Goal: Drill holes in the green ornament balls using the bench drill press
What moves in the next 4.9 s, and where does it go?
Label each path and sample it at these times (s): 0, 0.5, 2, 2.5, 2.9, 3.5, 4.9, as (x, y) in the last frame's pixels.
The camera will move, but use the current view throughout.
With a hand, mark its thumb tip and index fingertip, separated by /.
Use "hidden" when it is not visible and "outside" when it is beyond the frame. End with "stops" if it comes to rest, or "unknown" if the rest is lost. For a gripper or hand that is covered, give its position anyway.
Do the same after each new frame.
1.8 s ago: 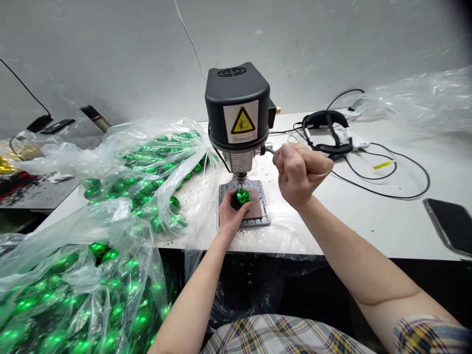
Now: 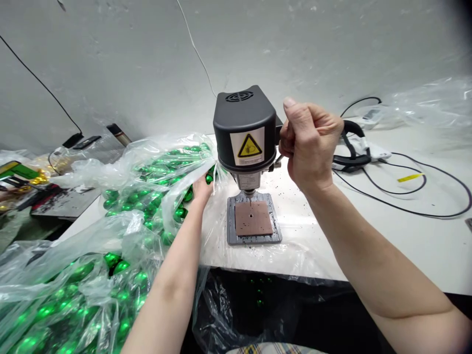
drill press feed lever: (282, 156) (284, 160) (280, 169) (281, 172) (282, 175) (280, 162) (285, 162)
green ornament ball: (210, 176) (236, 211) (251, 211) (251, 211) (250, 212) (261, 287) hidden
green ornament ball: (180, 213) (180, 213) (180, 213) (180, 213) (180, 213) (180, 213) (238, 213)
left hand: (213, 182)/(211, 176) (234, 208)/(228, 202) (260, 218)/(247, 205) (260, 218)/(247, 205) (260, 217)/(247, 205) (269, 311)/(268, 276) (232, 207)/(235, 206)
right hand: (284, 98)/(293, 142) (290, 93)/(296, 142) (294, 146)/(298, 182) (288, 182)/(306, 203) (289, 179)/(303, 203) (286, 100)/(295, 143) (291, 102)/(299, 146)

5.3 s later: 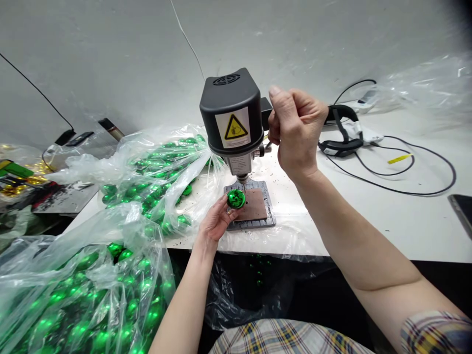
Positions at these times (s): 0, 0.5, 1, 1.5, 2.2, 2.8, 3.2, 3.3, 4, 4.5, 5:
drill press feed lever: (270, 144) (271, 143) (271, 143) (269, 147) (266, 154) (268, 146) (267, 154) (267, 153) (268, 142) stops
green ornament ball: (236, 199) (239, 196) (245, 198) (247, 199) (244, 199) (246, 200) (246, 199) (246, 199) (274, 271) hidden hidden
left hand: (228, 195)/(231, 193) (241, 198)/(238, 189) (252, 203)/(240, 190) (255, 204)/(242, 193) (256, 203)/(242, 194) (255, 203)/(242, 194) (256, 203)/(242, 194) (255, 203)/(242, 194) (276, 277)/(271, 257) (203, 196)/(203, 193) (204, 182)/(197, 177)
right hand: (273, 79)/(285, 126) (273, 85)/(289, 130) (276, 87)/(286, 130) (273, 104)/(285, 140) (282, 155)/(290, 183) (278, 79)/(281, 130) (280, 153)/(288, 182) (281, 162)/(290, 187) (269, 70)/(279, 115) (271, 75)/(278, 119) (270, 75)/(278, 121)

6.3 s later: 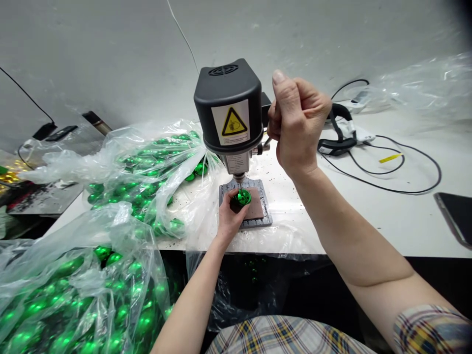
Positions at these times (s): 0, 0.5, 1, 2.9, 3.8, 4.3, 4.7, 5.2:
drill press feed lever: (269, 141) (267, 147) (268, 153) (270, 138) stops
green ornament ball: hidden hidden hidden (197, 174) (224, 198) (240, 199) stops
left hand: (248, 204)/(238, 191) (249, 202)/(238, 191) (248, 202)/(238, 192) (199, 173)/(195, 170) (221, 195)/(220, 190) (248, 203)/(238, 191) (249, 198)/(238, 189) (250, 202)/(241, 188)
right hand: (283, 67)/(284, 118) (282, 108)/(284, 153) (274, 166)/(292, 186) (270, 69)/(281, 123) (275, 69)/(286, 122) (277, 68)/(287, 123) (279, 74)/(289, 123) (283, 73)/(289, 124)

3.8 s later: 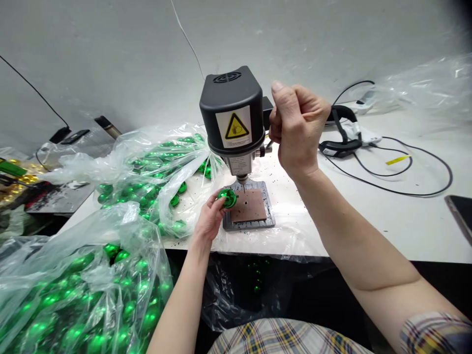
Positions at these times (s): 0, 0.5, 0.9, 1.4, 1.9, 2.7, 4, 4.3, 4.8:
drill press feed lever: (271, 143) (271, 143) (271, 144) (271, 144) (268, 150) (270, 154) (267, 140) (268, 142) (269, 143)
green ornament ball: (227, 199) (243, 200) (243, 198) (245, 199) (245, 199) (245, 198) hidden hidden hidden
green ornament ball: hidden hidden hidden hidden hidden hidden (203, 173) (215, 194) (240, 198)
left hand: (225, 196)/(224, 191) (251, 204)/(241, 192) (253, 199)/(241, 190) (253, 203)/(244, 189) (254, 203)/(245, 189) (253, 202)/(242, 189) (202, 168)/(204, 170) (210, 187)/(216, 190) (246, 203)/(237, 190)
right hand: (275, 77)/(286, 125) (276, 77)/(288, 126) (278, 82)/(290, 126) (281, 81)/(290, 127) (280, 133)/(288, 168) (277, 159)/(289, 184) (271, 90)/(285, 133) (274, 87)/(284, 131) (273, 87)/(289, 131)

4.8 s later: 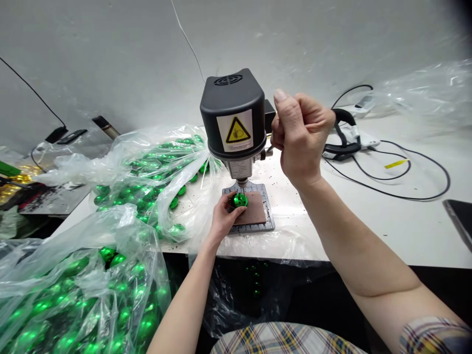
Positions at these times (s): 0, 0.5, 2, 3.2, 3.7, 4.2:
green ornament ball: hidden (189, 192) (189, 192) (215, 210) (238, 202) (242, 203)
left hand: (245, 206)/(237, 192) (252, 207)/(242, 194) (250, 210)/(238, 201) (222, 206)/(215, 199) (245, 205)/(234, 195) (252, 207)/(242, 195)
right hand: (277, 91)/(291, 135) (277, 96)/(291, 137) (275, 94)/(284, 138) (275, 78)/(284, 123) (276, 79)/(289, 125) (275, 92)/(289, 133)

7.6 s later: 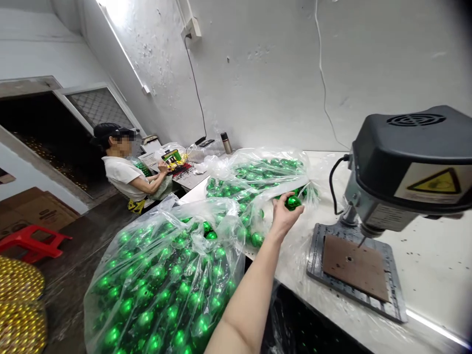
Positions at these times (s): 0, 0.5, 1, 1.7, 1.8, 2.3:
green ornament ball: (293, 202) (325, 231) (338, 237) (346, 236) (348, 237) (358, 247)
left hand: (301, 209)/(293, 195) (318, 221)/(321, 219) (343, 240)/(331, 225) (356, 247)/(339, 229) (355, 246)/(341, 230) (373, 261)/(355, 237)

